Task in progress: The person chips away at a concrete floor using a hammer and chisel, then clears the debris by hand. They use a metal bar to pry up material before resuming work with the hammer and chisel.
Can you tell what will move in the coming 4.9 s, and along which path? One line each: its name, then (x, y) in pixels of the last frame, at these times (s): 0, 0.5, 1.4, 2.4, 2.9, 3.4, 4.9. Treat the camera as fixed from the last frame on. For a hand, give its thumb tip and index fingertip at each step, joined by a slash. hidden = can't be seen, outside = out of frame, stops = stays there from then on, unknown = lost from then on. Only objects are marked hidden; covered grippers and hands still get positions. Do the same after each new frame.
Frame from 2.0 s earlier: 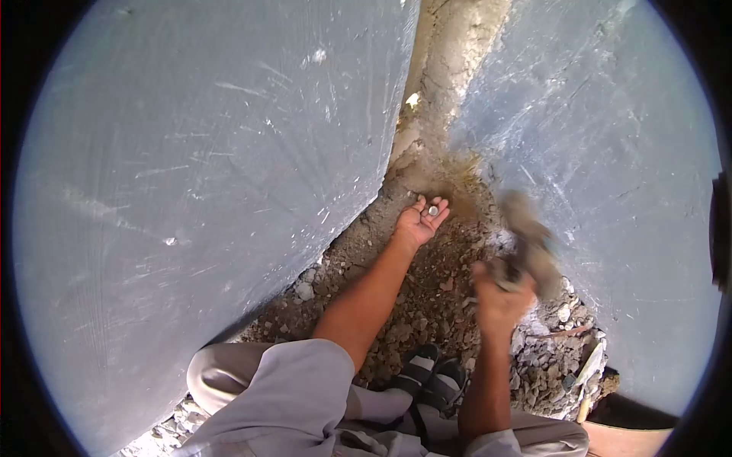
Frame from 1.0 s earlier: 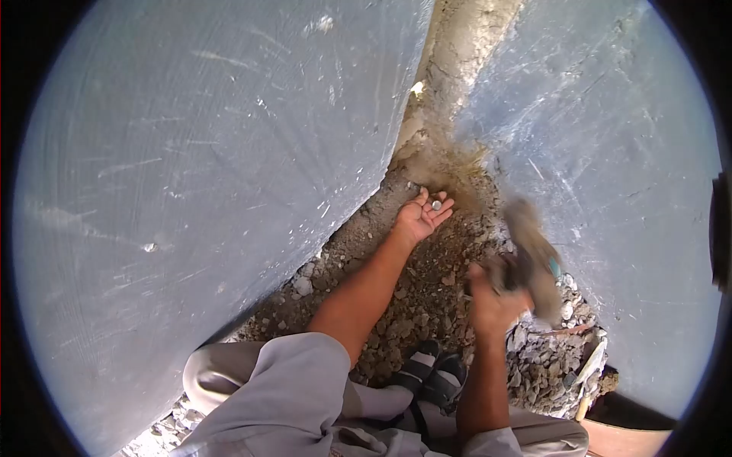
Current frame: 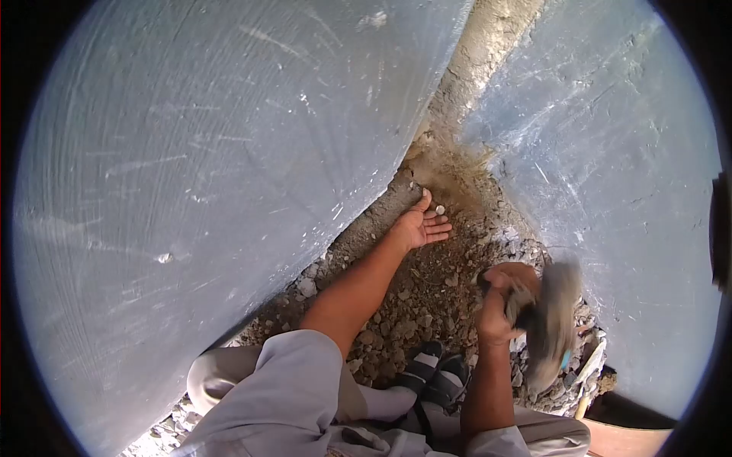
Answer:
club hammer with black wrapped handle: (542, 318) (523, 308) (438, 228) (437, 251) (449, 269) (437, 269) (403, 229)
steel chisel: (436, 208) (435, 210) hidden (418, 196) (419, 202) (417, 202) (439, 199)
left hand: (427, 190)/(439, 213) (426, 191)/(434, 215) (428, 215)/(421, 194) (431, 244)/(432, 205) (434, 219)/(424, 220) (427, 231)/(422, 229) (429, 188)/(433, 204)
right hand: (476, 274)/(480, 267) (472, 266)/(473, 261) (445, 261)/(462, 240) (465, 266)/(472, 258) (458, 298)/(476, 285) (444, 300)/(463, 287) (424, 255)/(443, 235)

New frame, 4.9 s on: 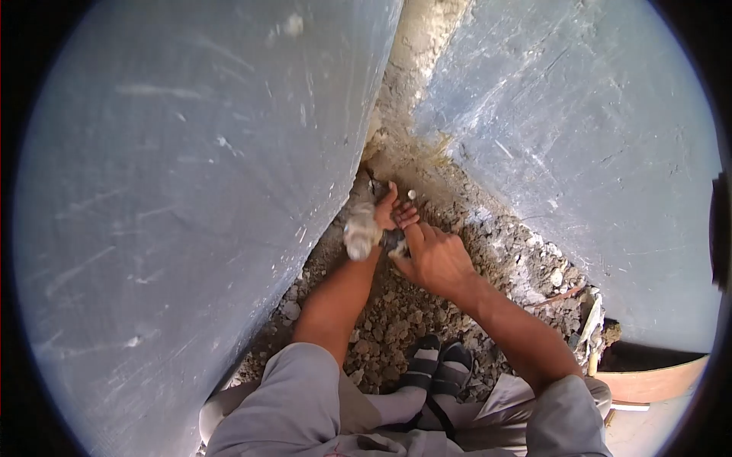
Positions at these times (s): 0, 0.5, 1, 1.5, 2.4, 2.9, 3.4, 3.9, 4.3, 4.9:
club hammer with black wrapped handle: (373, 234) (391, 274) (440, 260) (444, 237) (450, 206) (449, 208) (452, 221) (437, 214) (469, 137) (438, 205)
steel chisel: (404, 194) (407, 201) (393, 210) (408, 206) (408, 199) (405, 202) (402, 203) (401, 203) stops
left hand: (392, 185)/(399, 200) (393, 187)/(402, 207) (394, 204)/(401, 214) (402, 194)/(407, 197) (396, 194)/(408, 194) (391, 197)/(404, 198) (392, 193)/(403, 200) (394, 189)/(402, 202) (392, 226)/(393, 190) (396, 234)/(402, 198)
right hand: (399, 256)/(415, 232) (421, 263)/(430, 247) (443, 286)/(461, 274) (446, 267)/(462, 258) (444, 230)/(448, 231) (441, 234)/(443, 233) (441, 251)/(443, 246) (434, 246)/(439, 246) (452, 173)/(456, 159) (449, 220)/(461, 212)

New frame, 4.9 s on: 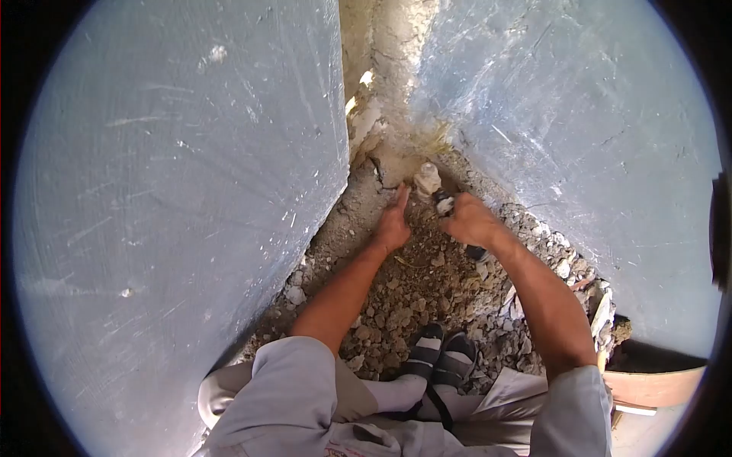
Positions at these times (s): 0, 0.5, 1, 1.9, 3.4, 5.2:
club hammer with black wrapped handle: (436, 192) (446, 194) (453, 202) (502, 171) (437, 257) (401, 264)
steel chisel: (400, 187) (401, 190) (400, 193) (398, 195) (361, 194) (391, 196)
left hand: (400, 222)/(406, 186) (403, 221)/(410, 191) (408, 224)/(414, 195) (410, 224)/(417, 201) (371, 188)/(368, 187) (398, 212)/(394, 201)
right hand: (446, 207)/(459, 199) (459, 211)/(468, 198) (460, 221)/(467, 212) (483, 199)/(488, 191) (435, 283)/(449, 278) (411, 278)/(424, 262)

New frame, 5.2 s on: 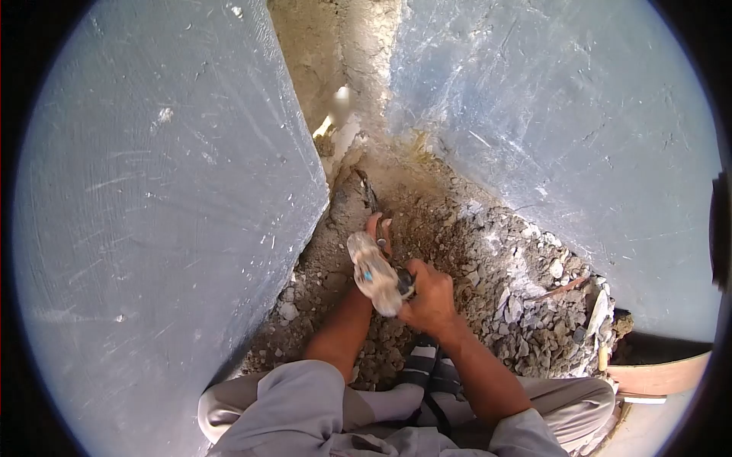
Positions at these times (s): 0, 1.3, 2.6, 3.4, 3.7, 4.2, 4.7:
club hammer with black wrapped handle: (384, 278) (430, 242) (398, 241) (416, 163) (393, 210) (400, 222) (392, 227)
steel chisel: (376, 209) (379, 225) (373, 209) (378, 216) (380, 217) (374, 217) (371, 214)
left hand: (384, 224)/(379, 213) (381, 222)/(381, 221) (379, 206)/(382, 208) (372, 235)/(379, 206) (371, 240)/(375, 212) (366, 245)/(376, 212) (371, 246)/(379, 212)
right hand: (395, 290)/(407, 274) (421, 272)/(431, 260) (408, 266)/(421, 254) (404, 204)/(415, 196) (408, 235)/(414, 226) (416, 248)/(426, 235) (407, 253)/(410, 239)

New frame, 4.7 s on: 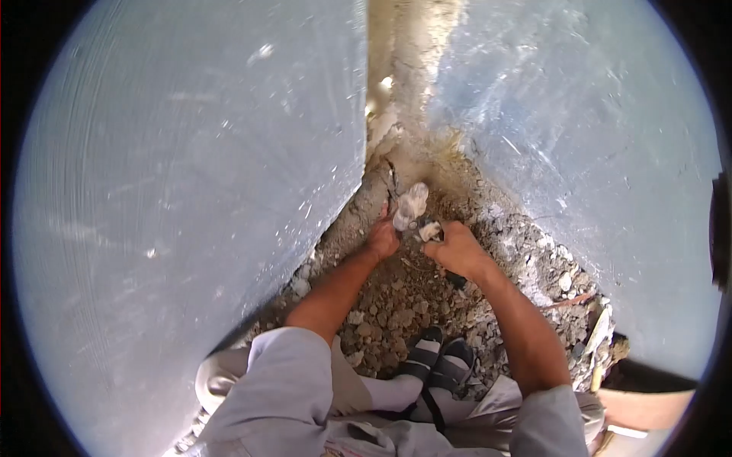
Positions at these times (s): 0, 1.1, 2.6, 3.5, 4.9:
club hammer with black wrapped handle: (419, 217) (425, 204) (434, 237) (421, 246) (455, 277)
steel chisel: (396, 205) (398, 209) (405, 226) (402, 220) (408, 228)
left hand: (391, 236)/(403, 204) (395, 238)/(408, 212) (387, 239)/(408, 220) (390, 242)/(408, 220) (391, 178)/(377, 178)
right hand: (430, 244)/(434, 231) (435, 239)/(443, 230) (427, 259)/(443, 256) (428, 265)/(441, 258) (470, 277)/(466, 270)

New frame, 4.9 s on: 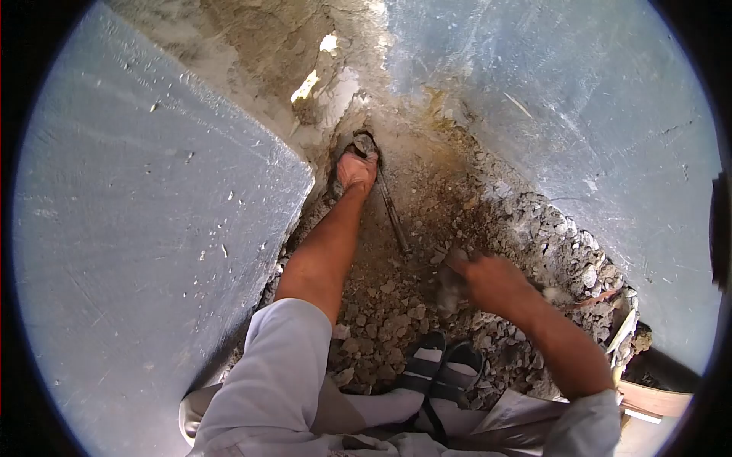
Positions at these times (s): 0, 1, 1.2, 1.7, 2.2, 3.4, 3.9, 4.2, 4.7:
club hammer with black wrapped handle: (454, 280) (529, 364) (529, 364) (529, 364) (529, 364) (529, 364) (529, 364) (529, 364) (529, 357)
broken concrete chunk: (364, 144) (383, 182) (419, 219) (494, 254) (644, 353) stops
left hand: (373, 156)/(357, 158) (404, 194)/(390, 189) (432, 253)/(420, 239) (540, 336)/(522, 325) (679, 379)/(679, 357) (292, 324)/(281, 262) (307, 313)/(296, 281) (405, 277)/(379, 270) (418, 242)/(397, 249)
right hand: (472, 283)/(467, 272) (544, 352)/(547, 323) (580, 380)/(593, 349) outside (538, 428)/(536, 419) (586, 423)/(607, 388) (590, 422)/(608, 391) (564, 400)/(574, 373) (535, 382)/(544, 357)

